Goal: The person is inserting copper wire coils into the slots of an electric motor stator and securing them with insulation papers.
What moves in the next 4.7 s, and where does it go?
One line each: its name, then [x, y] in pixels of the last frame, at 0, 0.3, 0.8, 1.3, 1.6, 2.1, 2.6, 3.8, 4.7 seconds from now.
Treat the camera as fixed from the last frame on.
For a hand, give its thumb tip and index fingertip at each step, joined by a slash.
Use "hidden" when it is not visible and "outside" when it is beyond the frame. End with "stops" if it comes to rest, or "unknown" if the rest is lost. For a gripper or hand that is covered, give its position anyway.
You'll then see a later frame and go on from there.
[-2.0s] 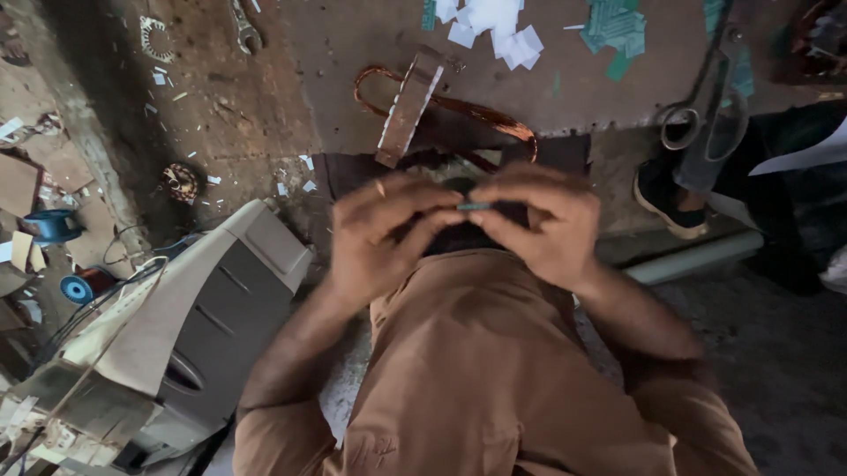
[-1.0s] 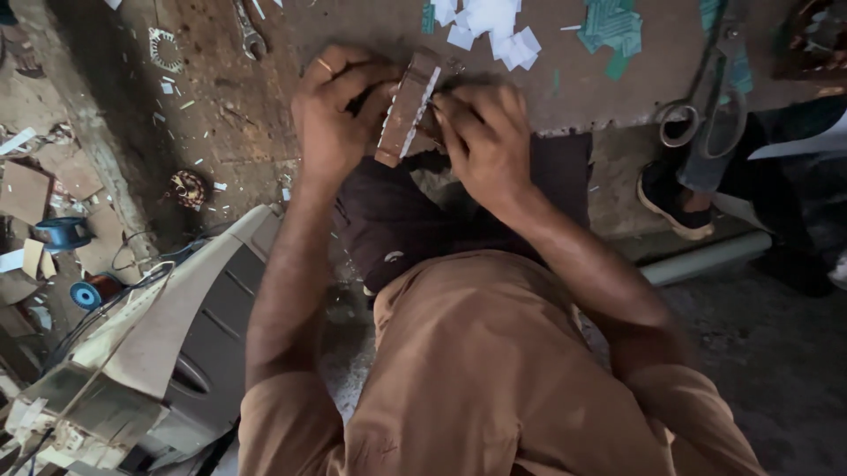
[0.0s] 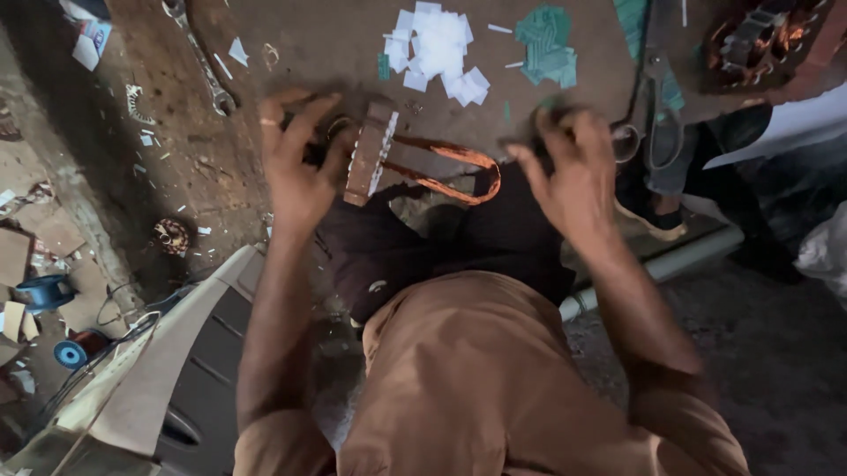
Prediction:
brown metal motor stator: [369, 153] [361, 148] [361, 148] [361, 148] [361, 148] [366, 145] [363, 144] [370, 158] [373, 123]
copper wire coil: [430, 159] [430, 159] [430, 159] [430, 159] [430, 159] [405, 139] [405, 136] [437, 167] [487, 178]
green insulation paper piece: hidden [535, 141] [437, 198] [445, 181] [396, 171] hidden hidden hidden hidden
left hand: [348, 136]/[335, 107] [304, 172]/[277, 154] [425, 200]/[422, 177] [368, 181]/[366, 172] [315, 151]/[325, 139] [343, 162]/[347, 148] [339, 158]/[344, 143] [354, 147]/[358, 129] [544, 153]/[518, 145]
right hand: [521, 147]/[546, 111] [542, 161]/[541, 149] [444, 205]/[446, 179] [449, 191]/[454, 170] [404, 180]/[406, 162] [394, 171]/[396, 156] [402, 180]/[387, 161] [532, 193]/[527, 185] [548, 174]/[544, 164]

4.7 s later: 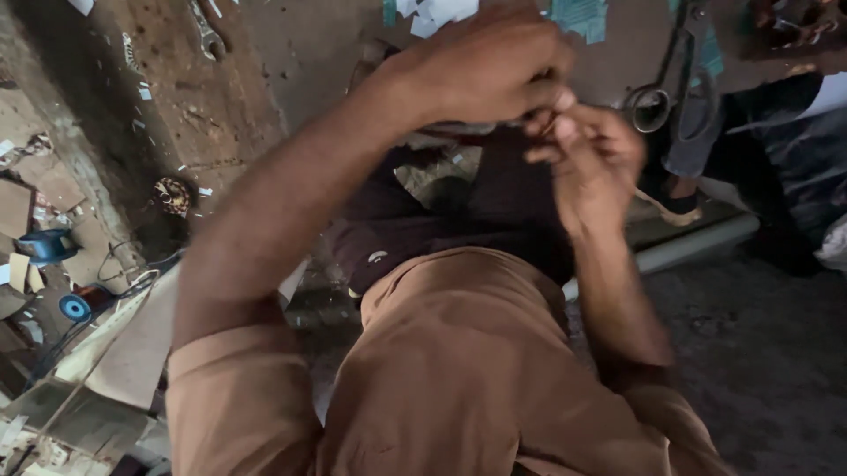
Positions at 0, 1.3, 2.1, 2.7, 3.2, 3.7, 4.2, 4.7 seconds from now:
brown metal motor stator: [373, 63] hidden [388, 109] [375, 104] stops
copper wire coil: [496, 130] [494, 67] [441, 106] [424, 83] [413, 67] [413, 68] [416, 71] [408, 72]
left hand: [563, 108]/[535, 98] outside/[505, 3] [343, 87]/[349, 81] [368, 122]/[380, 105] [353, 112]/[357, 102] [358, 106]/[359, 93] [358, 110]/[357, 102] [340, 99]/[322, 104]
right hand: [567, 132]/[563, 121] [457, 85]/[442, 86] [408, 139]/[404, 126] [395, 132]/[391, 121] [395, 132]/[396, 120] [396, 129]/[397, 119] [396, 130]/[395, 117] [400, 140]/[397, 120]

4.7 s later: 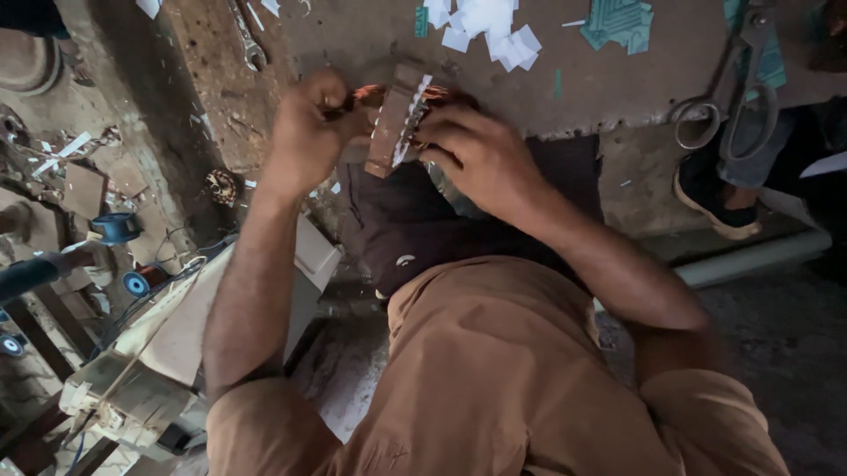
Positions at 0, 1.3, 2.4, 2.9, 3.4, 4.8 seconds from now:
brown metal motor stator: [396, 120] [398, 120] [395, 125] [405, 126] [400, 129] [403, 136]
copper wire coil: [429, 100] [422, 105] [420, 109] [430, 125] [423, 136] [426, 143]
left hand: [367, 115]/[349, 121] [378, 114]/[383, 102] [377, 126]/[379, 111] [362, 125]/[366, 113] [381, 119]/[391, 107] [382, 121]/[384, 106]
right hand: [424, 158]/[421, 139] [435, 169]/[418, 148] [446, 160]/[440, 132] [479, 148]/[496, 134] [449, 133]/[435, 109] [440, 129]/[432, 111]

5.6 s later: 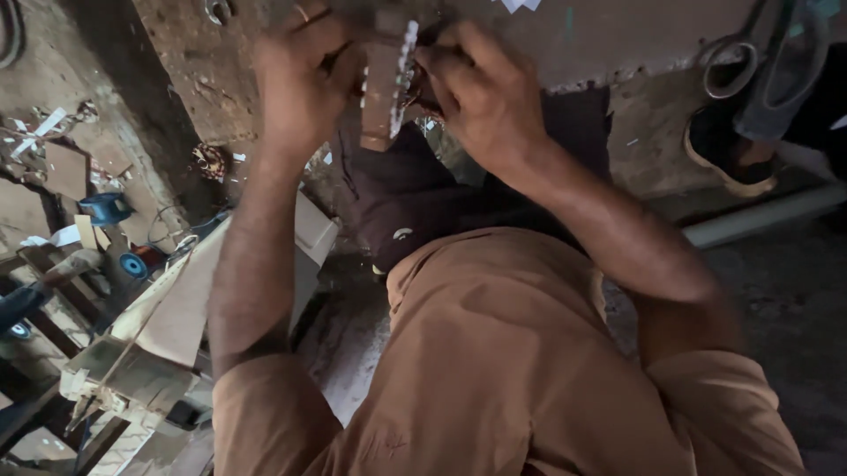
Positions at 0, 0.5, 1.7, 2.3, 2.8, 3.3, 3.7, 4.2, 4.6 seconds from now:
brown metal motor stator: [385, 82] [391, 81] [382, 80] [377, 84] [362, 98] [381, 90] [384, 78] stops
copper wire coil: [417, 93] [442, 96] [443, 93] [447, 90] [412, 61] [418, 78] [414, 82] [412, 74] [414, 68]
left hand: [359, 44]/[360, 28] [361, 47]/[375, 11] [373, 49]/[382, 1] [411, 65]/[397, 10] [386, 59]/[351, 2] [391, 63]/[419, 27] [405, 66]/[412, 17] [361, 85]/[349, 69] [362, 76]/[367, 69]
right hand: [432, 70]/[427, 57] [485, 82]/[479, 69] [493, 131]/[482, 121] [510, 107]/[488, 100] [479, 109]/[458, 59] [456, 116]/[447, 122] [416, 134]/[406, 120] [420, 121]/[407, 104] [409, 113]/[402, 98]

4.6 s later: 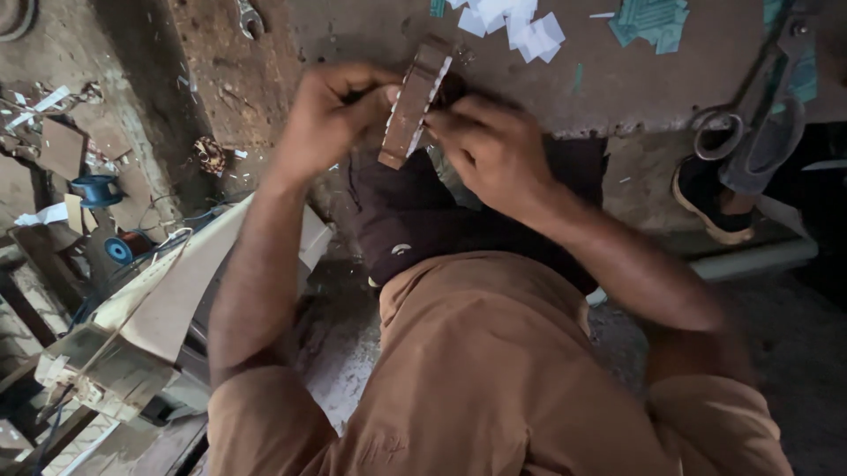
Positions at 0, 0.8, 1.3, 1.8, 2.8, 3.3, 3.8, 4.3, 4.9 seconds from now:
brown metal motor stator: [414, 104] [411, 105] [412, 117] [408, 118] [405, 109] [400, 111] [395, 122] [399, 123] [401, 132]
copper wire coil: [443, 97] [441, 99] [443, 104] [438, 103] [435, 100] [431, 100] [426, 106] [406, 110] [393, 108]
left hand: [392, 99]/[397, 92] [391, 118]/[406, 99] [396, 124]/[409, 109] [391, 126]/[407, 108] [388, 122]/[403, 98] [383, 127]/[403, 108] [383, 129]/[394, 107] [380, 130]/[388, 108] [382, 131]/[387, 116]
right hand: [435, 139]/[430, 124] [435, 137]/[436, 127] [430, 148]/[430, 127] [433, 149]/[427, 126] [428, 142]/[433, 127] [425, 140]/[429, 124] [421, 146]/[423, 128] [423, 145]/[426, 127] [423, 153]/[422, 132]

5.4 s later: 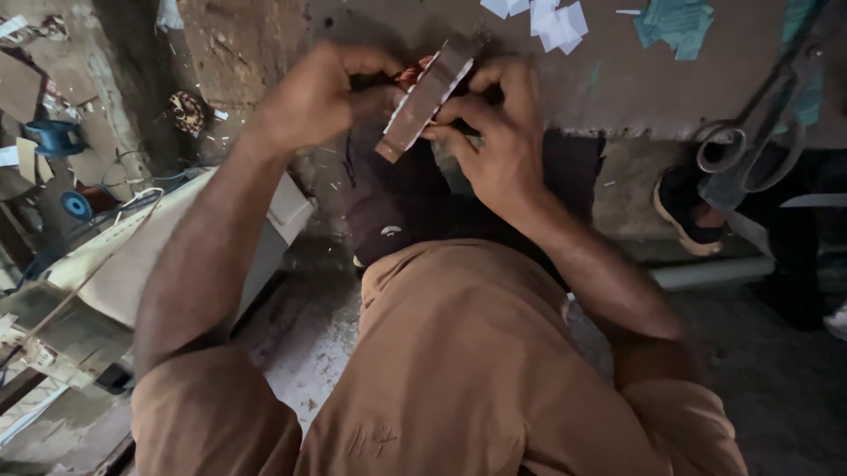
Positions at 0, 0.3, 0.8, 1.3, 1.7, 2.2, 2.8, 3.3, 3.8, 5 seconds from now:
copper wire coil: [413, 77] [412, 74] [417, 78] [416, 77] [441, 99] [442, 99] [442, 99] [442, 99] [435, 81] [453, 95]
white insulation paper piece: hidden hidden hidden hidden hidden [525, 145] [475, 206] [447, 131] [444, 129] [436, 123]
left hand: [401, 101]/[408, 80] [403, 100]/[404, 74] [412, 99]/[433, 50] [402, 96]/[427, 48] [405, 93]/[422, 44] [379, 143]/[366, 139] [464, 211]/[469, 194] [346, 90]/[345, 93] [412, 98]/[417, 53] [414, 95]/[423, 52]
right hand: [425, 134]/[446, 119] [431, 133]/[442, 120] [441, 134]/[440, 129] [444, 132]/[438, 126] [556, 85]/[563, 55] [532, 162]/[534, 150] [480, 211]/[487, 194] [464, 140]/[468, 125] [455, 133]/[456, 122] [459, 132]/[453, 121]

